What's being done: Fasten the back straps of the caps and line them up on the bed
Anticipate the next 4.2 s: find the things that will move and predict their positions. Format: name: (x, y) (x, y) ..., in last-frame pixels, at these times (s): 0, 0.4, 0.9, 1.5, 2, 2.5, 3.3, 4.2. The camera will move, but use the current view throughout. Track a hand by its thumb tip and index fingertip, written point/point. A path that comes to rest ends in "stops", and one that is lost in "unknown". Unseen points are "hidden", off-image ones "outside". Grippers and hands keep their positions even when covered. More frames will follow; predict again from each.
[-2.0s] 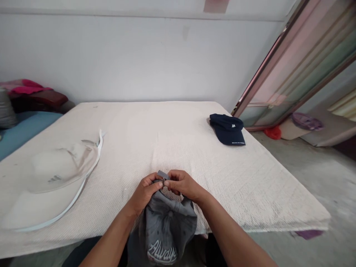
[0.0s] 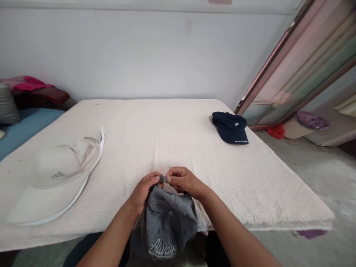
left hand: (161, 178)/(161, 180) (161, 179)/(162, 181) (161, 179)/(162, 180) (165, 185)/(166, 183) (166, 186)/(166, 184) (165, 187)/(166, 186) (165, 185)/(167, 185) (172, 187)/(171, 186)
right hand: (166, 178)/(169, 182) (166, 177)/(170, 180) (165, 179)/(168, 182) (165, 185)/(164, 182) (167, 183)/(167, 181) (180, 169)/(181, 168) (173, 196)/(174, 198) (174, 177)/(177, 182)

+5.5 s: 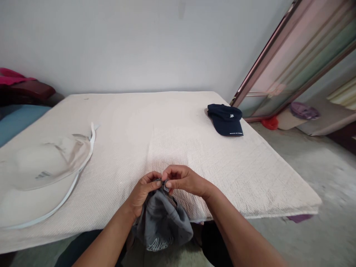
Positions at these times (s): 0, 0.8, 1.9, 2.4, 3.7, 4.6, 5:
left hand: (163, 183)/(163, 179) (165, 185)/(165, 181) (170, 190)/(170, 185) (170, 189)/(165, 185) (170, 191)/(165, 186) (168, 188)/(164, 186) (167, 187)/(162, 186)
right hand: (167, 185)/(164, 181) (167, 181)/(171, 182) (173, 190)/(176, 188) (173, 190)/(175, 188) (170, 187)/(174, 186) (168, 185)/(172, 185) (166, 183)/(171, 184)

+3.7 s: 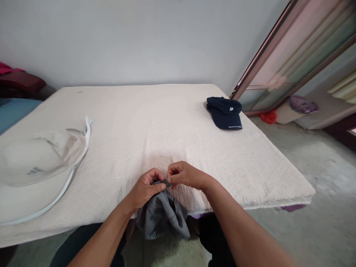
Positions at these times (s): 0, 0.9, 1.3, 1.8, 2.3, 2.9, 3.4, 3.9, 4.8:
left hand: (167, 185)/(162, 180) (166, 182)/(162, 180) (164, 181)/(160, 180) (163, 180)/(159, 179) (162, 180)/(160, 180) (158, 180)/(156, 180) (158, 182)/(156, 183) (158, 183)/(154, 184) (157, 183)/(151, 184)
right hand: (168, 181)/(171, 180) (166, 179)/(170, 179) (164, 177)/(168, 178) (162, 176)/(167, 176) (159, 176)/(166, 176) (157, 176)/(161, 177) (160, 185)/(159, 179) stops

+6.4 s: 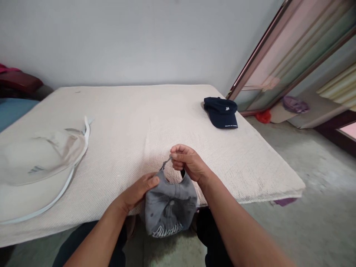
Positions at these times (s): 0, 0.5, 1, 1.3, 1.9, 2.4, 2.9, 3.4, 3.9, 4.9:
gray cap with white lettering: (170, 203) (143, 178) (132, 168) (155, 146) (195, 89) (194, 114) stops
beige cap: (36, 170) (36, 170) (36, 170) (36, 170) (36, 170) (36, 170) (36, 170) (36, 170) (35, 170) (145, 194)
left hand: (160, 179)/(166, 183) (116, 156)/(122, 147) (96, 156)/(99, 143) (116, 151)/(125, 149) (132, 153)/(136, 153) (128, 155)/(129, 155) (69, 184)/(65, 185) outside outside (93, 189)/(117, 183)
right hand: (171, 157)/(173, 153) (170, 157)/(172, 159) (172, 173)/(170, 169) (189, 145)/(187, 144) (208, 105)/(212, 107) (207, 128)/(210, 129) (190, 144)/(191, 143) (191, 143)/(192, 142) (191, 143)/(192, 142) (165, 170)/(160, 159)

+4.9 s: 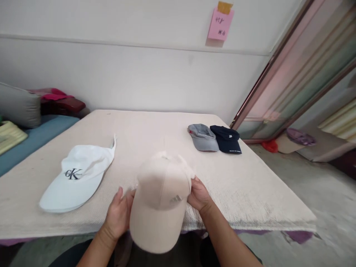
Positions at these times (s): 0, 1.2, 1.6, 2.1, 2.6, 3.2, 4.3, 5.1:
beige cap: (162, 200) (157, 233) (156, 236) (155, 236) (154, 236) (154, 237) stops
left hand: (128, 188)/(142, 187) (148, 194)/(154, 195) (146, 199)/(149, 198) (145, 198)/(149, 196) (147, 199)/(149, 199) (148, 202)/(152, 199) (152, 204)/(156, 204) (154, 205)/(154, 208)
right hand: (182, 179)/(178, 170) (174, 176)/(168, 181) (163, 194)/(165, 199) (163, 193)/(164, 198) (160, 198)/(163, 205) (159, 198)/(163, 204) (158, 202)/(166, 205) (156, 204)/(162, 207)

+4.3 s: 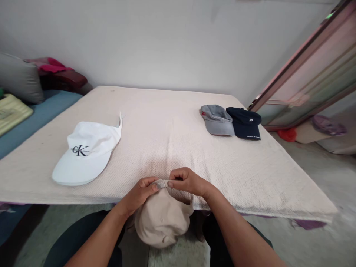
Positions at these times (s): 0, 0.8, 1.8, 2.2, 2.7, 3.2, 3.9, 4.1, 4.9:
beige cap: (163, 215) (163, 216) (163, 219) (164, 221) (164, 220) (163, 217) (167, 222) (166, 223) (164, 223)
left hand: (162, 186)/(166, 185) (164, 187)/(164, 190) (163, 186)/(166, 188) (162, 184)/(167, 188) (163, 186)/(169, 185) (159, 183)/(162, 182) (168, 191)/(173, 194) (168, 193)/(171, 195) (167, 197)/(168, 198)
right hand: (168, 184)/(176, 188) (167, 186)/(172, 189) (168, 185)/(164, 179) (166, 187)/(161, 181) (165, 186)/(161, 181) (170, 181)/(173, 183) (168, 193)/(162, 182) (166, 194)/(162, 186) (168, 195)/(162, 189)

